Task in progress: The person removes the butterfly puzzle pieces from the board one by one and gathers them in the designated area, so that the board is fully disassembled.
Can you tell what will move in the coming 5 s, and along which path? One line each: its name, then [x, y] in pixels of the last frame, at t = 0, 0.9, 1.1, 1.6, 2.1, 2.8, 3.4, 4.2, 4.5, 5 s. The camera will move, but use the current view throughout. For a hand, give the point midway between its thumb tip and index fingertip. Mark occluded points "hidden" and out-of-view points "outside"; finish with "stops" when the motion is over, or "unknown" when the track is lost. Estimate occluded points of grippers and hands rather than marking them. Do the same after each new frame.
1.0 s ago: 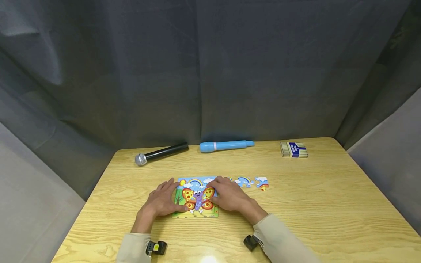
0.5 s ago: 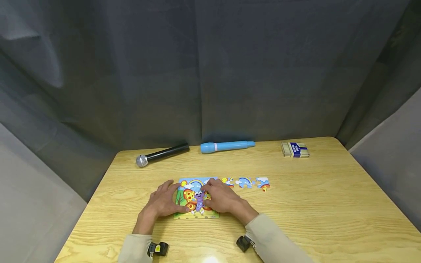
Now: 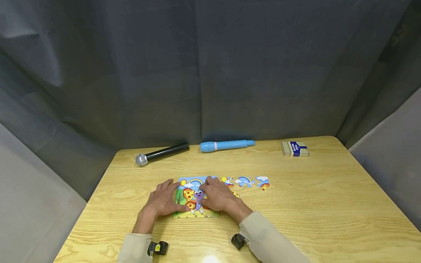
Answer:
puzzle piece with purple butterfly face: [199, 196] [199, 195] [198, 194] [201, 193] [215, 194] [230, 192] [246, 195] stops
right hand: [206, 193] [205, 194] [205, 193] [208, 192] [221, 192] [239, 191] [253, 193] [255, 193] [248, 190] [231, 191]

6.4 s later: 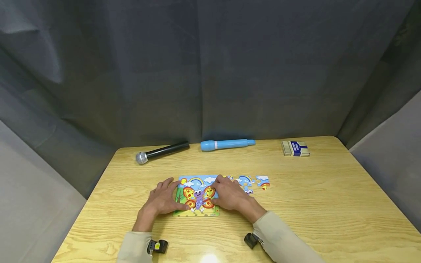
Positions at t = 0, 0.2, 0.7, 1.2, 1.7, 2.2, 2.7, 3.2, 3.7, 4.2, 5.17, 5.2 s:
puzzle piece with yellow wing and purple tab: [210, 193] [210, 193] [210, 192] [212, 191] [226, 189] [240, 190] [255, 190] [265, 194] stops
right hand: [217, 192] [217, 192] [216, 192] [221, 191] [234, 189] [248, 190] [264, 191] [273, 193] [274, 194] [266, 192] [221, 198] [220, 199]

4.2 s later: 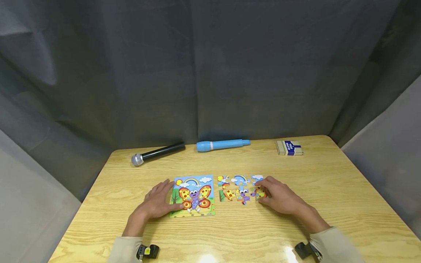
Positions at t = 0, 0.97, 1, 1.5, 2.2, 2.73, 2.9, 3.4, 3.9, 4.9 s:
green corner puzzle piece with orange wing: [182, 210] [182, 210] [182, 210] [182, 210] [182, 210] [182, 210] [182, 210] [181, 206] [182, 204] [207, 203]
left hand: [186, 191] [185, 200] stops
right hand: [262, 191] [217, 198] [216, 198] [198, 202] [192, 207] [191, 205] [191, 205] [191, 205] [191, 203] [214, 201]

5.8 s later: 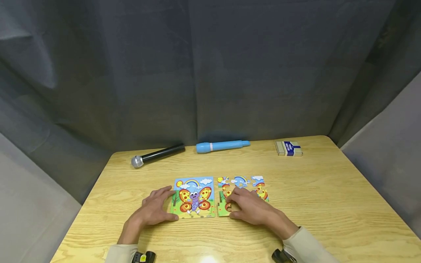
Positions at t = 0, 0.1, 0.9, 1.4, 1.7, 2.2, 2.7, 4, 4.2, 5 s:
puzzle piece with butterfly body and feet: [195, 210] [195, 210] [195, 210] [195, 210] [195, 210] [195, 210] [195, 210] [193, 208] [194, 207] [216, 204]
right hand: [234, 207] [235, 208] [234, 208] [221, 203] [213, 204] [203, 205] [202, 205] [203, 205] [203, 204] [223, 202]

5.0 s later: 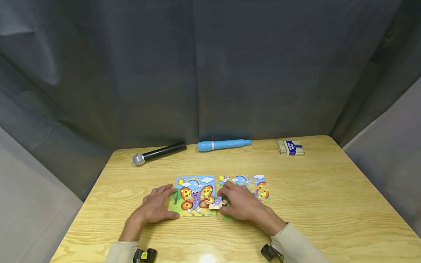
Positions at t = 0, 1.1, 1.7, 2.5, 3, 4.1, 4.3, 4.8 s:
puzzle piece with butterfly body and feet: [217, 203] [244, 210] [250, 211] hidden hidden [252, 210] stops
right hand: [225, 200] [251, 208] [256, 209] [238, 200] [223, 201] [215, 204] [215, 204] [215, 199]

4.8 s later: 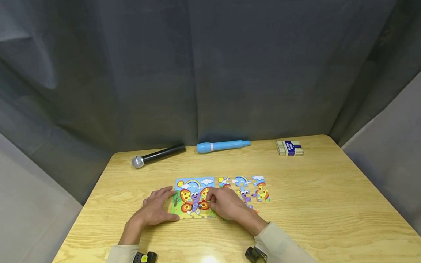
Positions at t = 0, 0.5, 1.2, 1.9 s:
green corner puzzle piece with orange wing: [206, 207] [219, 205] [245, 205] [264, 211]
right hand: [215, 200] [226, 195] [251, 195] [270, 201]

